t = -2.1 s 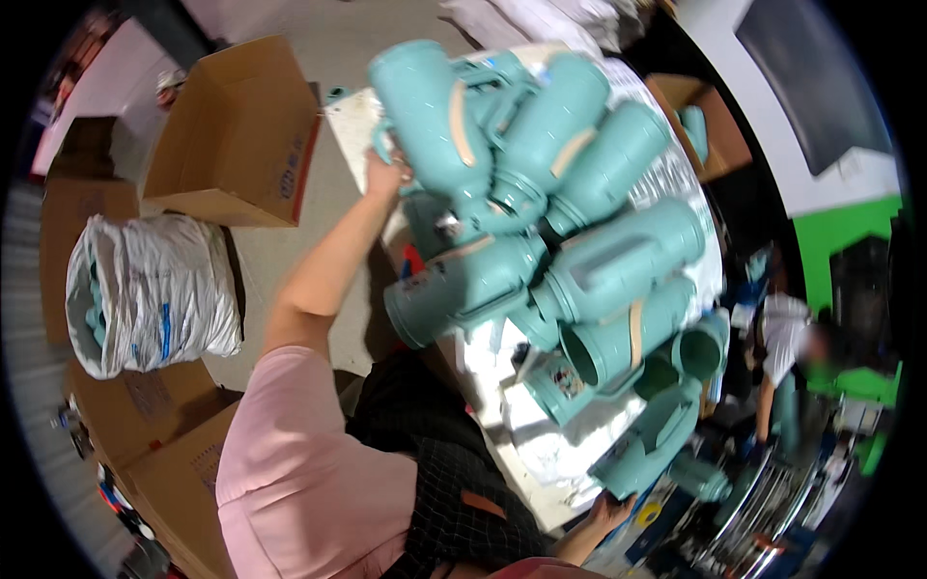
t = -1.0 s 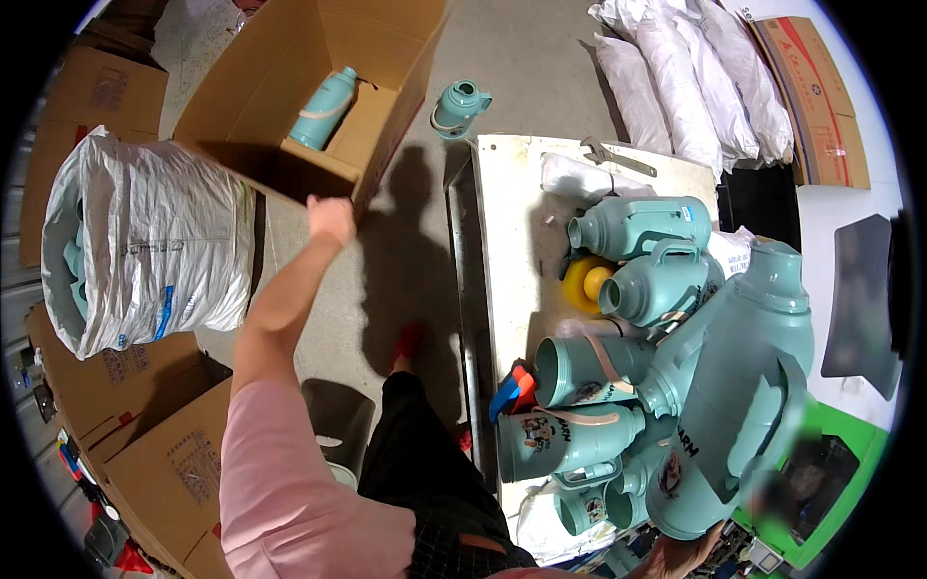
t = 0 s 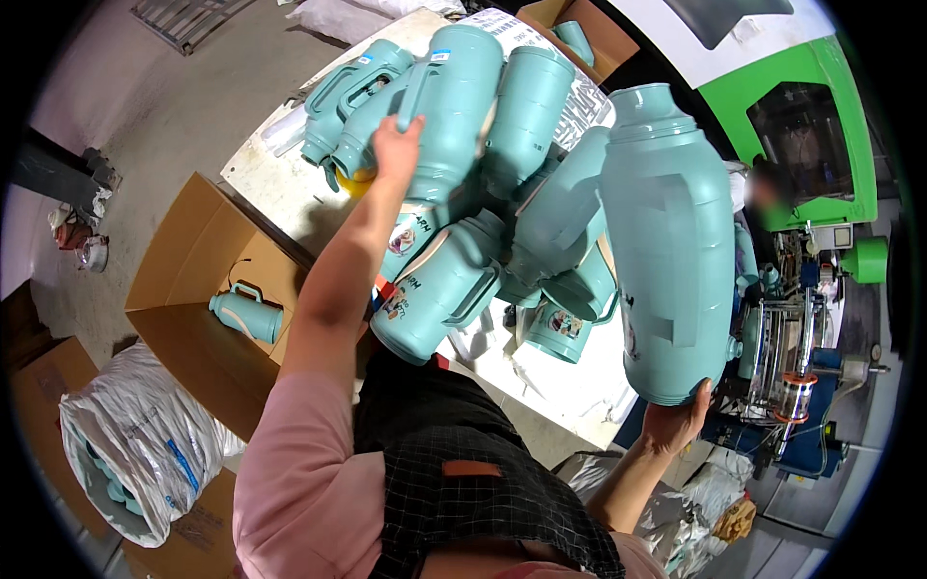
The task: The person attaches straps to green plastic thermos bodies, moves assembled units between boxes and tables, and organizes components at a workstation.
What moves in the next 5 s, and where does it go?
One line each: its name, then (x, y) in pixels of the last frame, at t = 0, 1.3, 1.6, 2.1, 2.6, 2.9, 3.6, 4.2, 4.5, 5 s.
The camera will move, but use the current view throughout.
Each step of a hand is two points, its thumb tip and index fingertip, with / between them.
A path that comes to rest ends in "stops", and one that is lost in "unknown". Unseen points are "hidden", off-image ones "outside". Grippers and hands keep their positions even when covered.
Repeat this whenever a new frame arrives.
green thermos body: (668, 249) (690, 281) (710, 272) (703, 322) (623, 313) (519, 322) (698, 385) (677, 368) stops
pair of green strapped thermoses: (432, 272) (406, 195) (200, 335) (285, 326) (285, 326) hidden hidden hidden hidden hidden
green thermos with blue sticker: (450, 110) (588, 211) (588, 211) (592, 198) (314, 374) hidden hidden hidden hidden hidden
green thermos body: (655, 234) (655, 234) (655, 234) (655, 234) (655, 234) (655, 234) (667, 237) (621, 216) (592, 349) (596, 348)
left hand: (418, 125)/(400, 125) (359, 215)/(351, 202) (174, 404)/(157, 389) (558, 226)/(537, 187) (299, 302)/(278, 275) (562, 333)/(581, 334) (660, 247)/(683, 226) (612, 211)/(597, 199) (586, 316)/(592, 305) (615, 238)/(608, 224)
right hand: (710, 386)/(703, 352) (727, 395)/(719, 368) (736, 376)/(729, 351) (714, 418)/(708, 394) (649, 409)/(641, 389) (573, 403)/(554, 382) (697, 390)/(713, 382) (682, 365)/(696, 361) (687, 371)/(701, 367) (676, 376)/(690, 373)

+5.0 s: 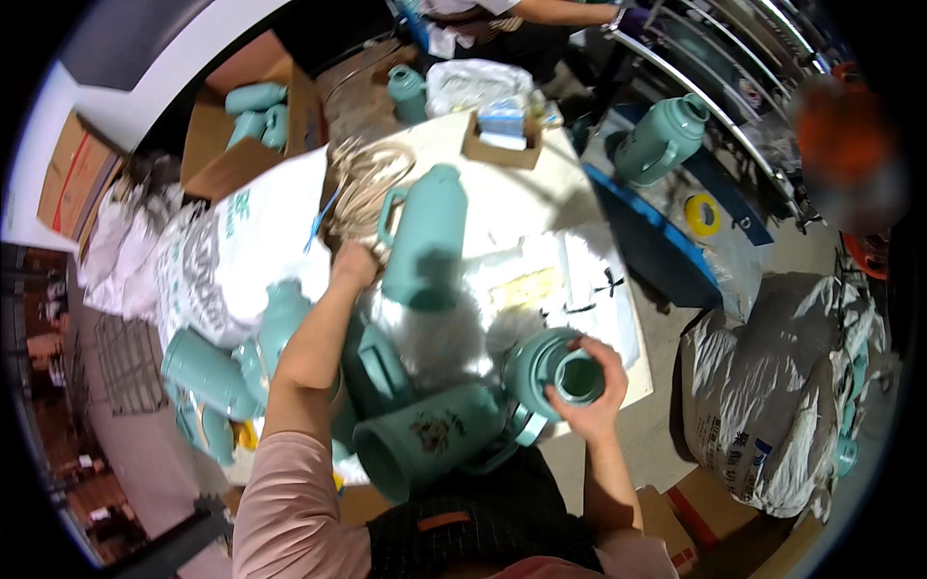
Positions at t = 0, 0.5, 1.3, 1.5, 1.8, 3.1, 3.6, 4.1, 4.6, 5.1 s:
green thermos body: (547, 373) (552, 372) (561, 555) (536, 552) (532, 544) (464, 519) (467, 564) outside hidden hidden
green thermos body: (430, 439) (430, 439) (430, 439) (430, 439) (430, 439) (430, 439) (430, 439) (430, 439) (442, 459) (413, 466)
beige plastic strap: (358, 232) (398, 220) (589, 522) (593, 477) (554, 399) (435, 396) (407, 489) (224, 563) hidden hidden
left hand: (377, 256)/(363, 250) (381, 263)/(377, 256) (550, 525)/(554, 506) (512, 490)/(493, 472) (506, 442)/(521, 463) (351, 456)/(356, 422) outside outside (436, 514)/(419, 492) (302, 492)/(320, 477)
right hand: (551, 384)/(583, 347) (549, 375)/(604, 316) (569, 571)/(629, 524) (569, 574)/(641, 510) outside/(660, 525) (521, 467)/(525, 412) (510, 519)/(511, 490) (557, 329)/(571, 321) (538, 369)/(564, 355) (540, 450)/(533, 397)

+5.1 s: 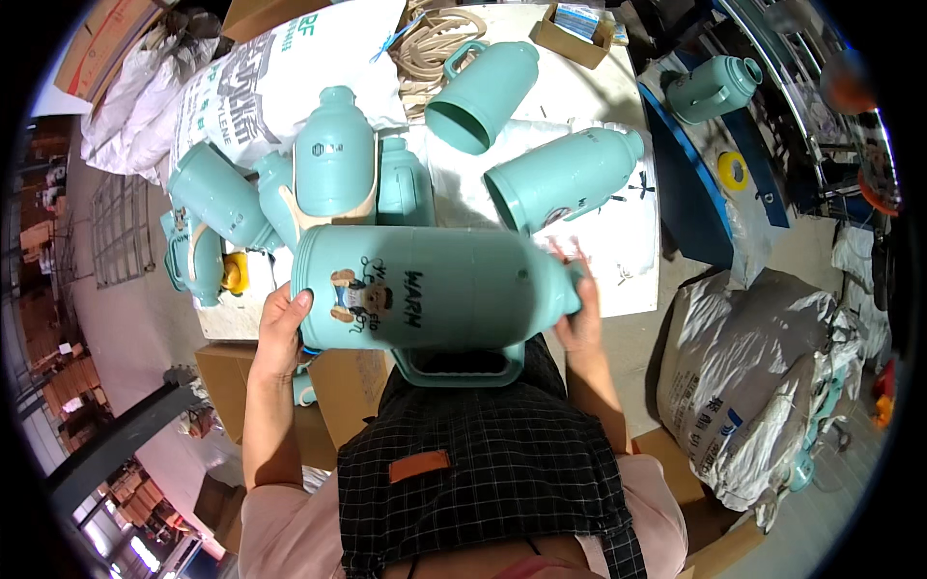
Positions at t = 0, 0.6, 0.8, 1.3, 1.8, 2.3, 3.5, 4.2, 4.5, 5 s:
green thermos body: (435, 289) (533, 196) (517, 189) (504, 203) (492, 237) (521, 327) (368, 399) (224, 433) hidden hidden
green thermos body: (562, 178) (562, 178) (562, 178) (562, 178) (562, 178) (562, 178) (562, 178) (572, 175) (551, 223) (524, 287)
beige plastic strap: hidden (461, 13) (457, 19) (461, 44) (508, 0) (522, 107) (314, 179) hidden hidden hidden
left hand: (308, 289)/(330, 280) (444, 37)/(442, 37) (461, 44)/(452, 43) (436, 67)/(435, 66) (467, 79)/(470, 75) (479, 171)/(495, 203) (386, 453)/(317, 420) (209, 387)/(173, 375) (491, 303)/(482, 242) (424, 240)/(434, 227)
right hand: (584, 279)/(574, 237) (561, 250)/(599, 180) (563, 236)/(587, 182) (558, 234)/(585, 180) (534, 257)/(617, 180) (572, 378)/(680, 265) (406, 276)/(392, 254) (561, 222)/(544, 212) (578, 272)/(559, 278) (667, 304)/(639, 272)

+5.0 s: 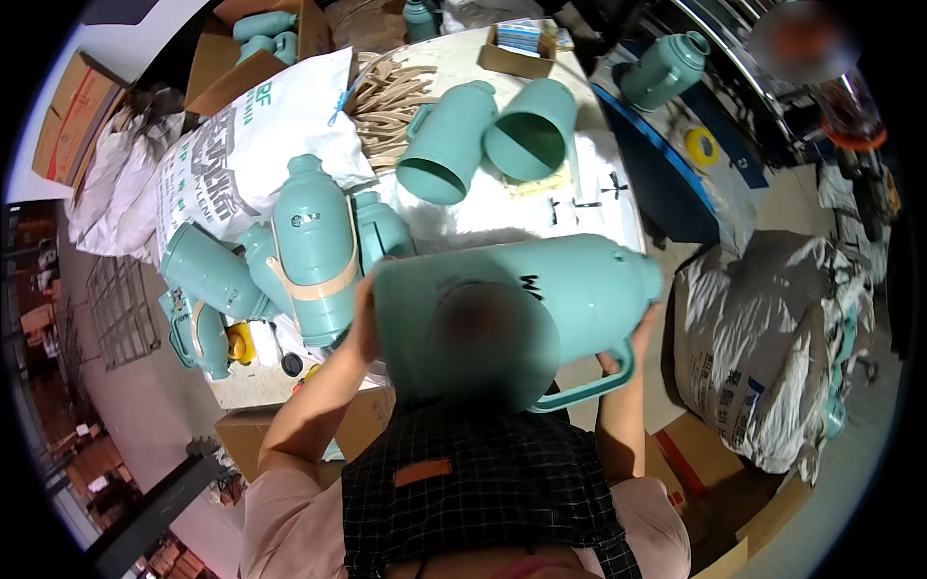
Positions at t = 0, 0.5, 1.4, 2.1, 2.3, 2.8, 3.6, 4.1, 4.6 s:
green thermos body: (510, 316) (524, 199) (464, 291) (438, 424) (451, 434) (397, 523) (337, 538) (276, 489) (244, 520)
green thermos body: hidden (492, 121) (492, 121) (492, 121) (492, 121) (492, 121) (492, 121) (492, 121) (475, 108)
beige plastic strap: hidden hidden (491, 264) (346, 138) (415, 222) (514, 436) (301, 271) (249, 459) (258, 532)
left hand: (408, 292)/(414, 277) (365, 106)/(357, 107) (426, 212)/(438, 220) (282, 214)/(288, 202) (392, 285)/(411, 313) (392, 440)/(420, 416) (398, 497)/(333, 483) (336, 506)/(274, 472) (268, 444)/(227, 445)
right hand: (653, 298)/(621, 273) (531, 269)/(569, 214) (492, 332)/(534, 250) (519, 456)/(589, 363) (525, 465)/(585, 372) (468, 518)/(452, 486) (417, 362)/(404, 344) (375, 307)/(382, 266) (516, 129)/(508, 136)

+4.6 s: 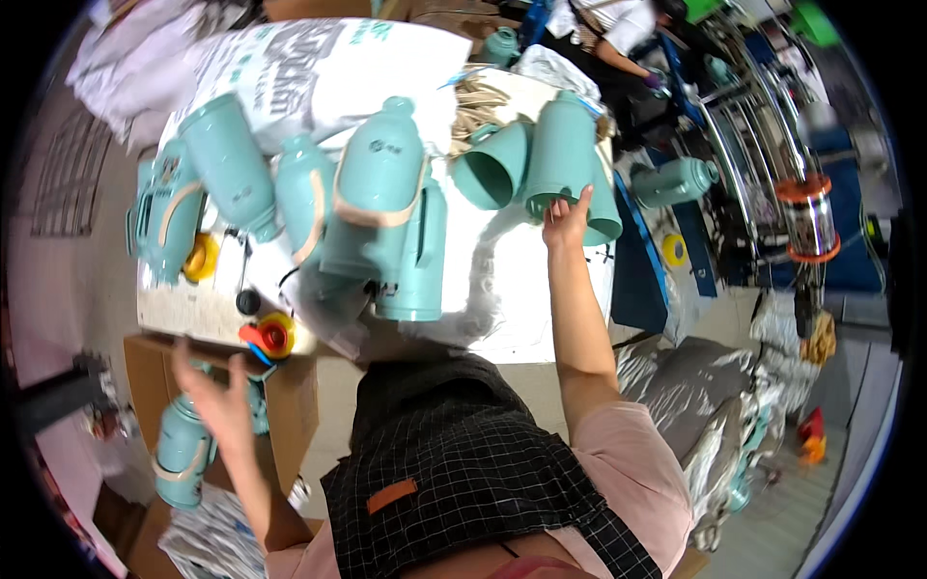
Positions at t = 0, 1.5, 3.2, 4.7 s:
green thermos body: (561, 156) (555, 237) (568, 347) (506, 352)
beige plastic strap: hidden (471, 84) (624, 281) (369, 390)
left hand: (232, 359)/(180, 337) (459, 95)/(451, 94) (570, 302)/(556, 299) (489, 428)/(480, 355)
right hand: (589, 188)/(568, 190) (556, 278)/(569, 262) (601, 375)/(669, 321) (515, 274)/(533, 254)

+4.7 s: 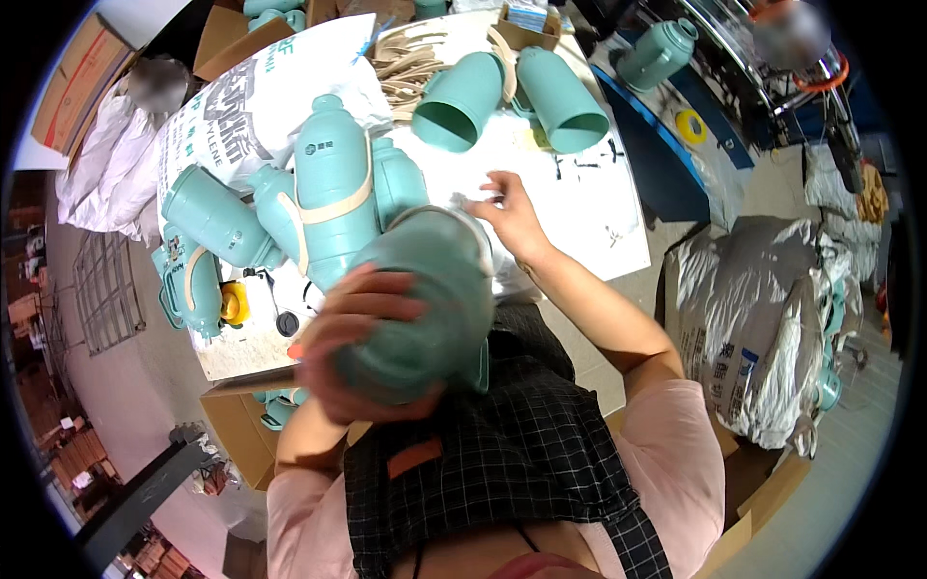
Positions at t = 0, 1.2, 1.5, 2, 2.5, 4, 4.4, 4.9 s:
green thermos body: (459, 101) (488, 154) (468, 171) (513, 210) (547, 248) (580, 290) (556, 308) (406, 324)
green thermos body: hidden hidden hidden hidden (444, 174) (447, 145) stops
beige plastic strap: hidden hidden hidden hidden hidden (548, 103) (619, 195) (355, 152)
left hand: (427, 387)/(347, 322) (406, 163)/(422, 157) (458, 231)/(447, 226) (471, 245)/(476, 216) (404, 86)/(396, 83) (519, 140)/(531, 158) (513, 213)/(508, 238) (394, 360)/(324, 291)
right hand: (476, 206)/(491, 177) (554, 232)/(559, 197) (589, 229)/(585, 184) (529, 265)/(533, 235) (545, 228)/(578, 193) (623, 304)/(652, 228) (544, 373)/(576, 268) (448, 205)/(439, 180)

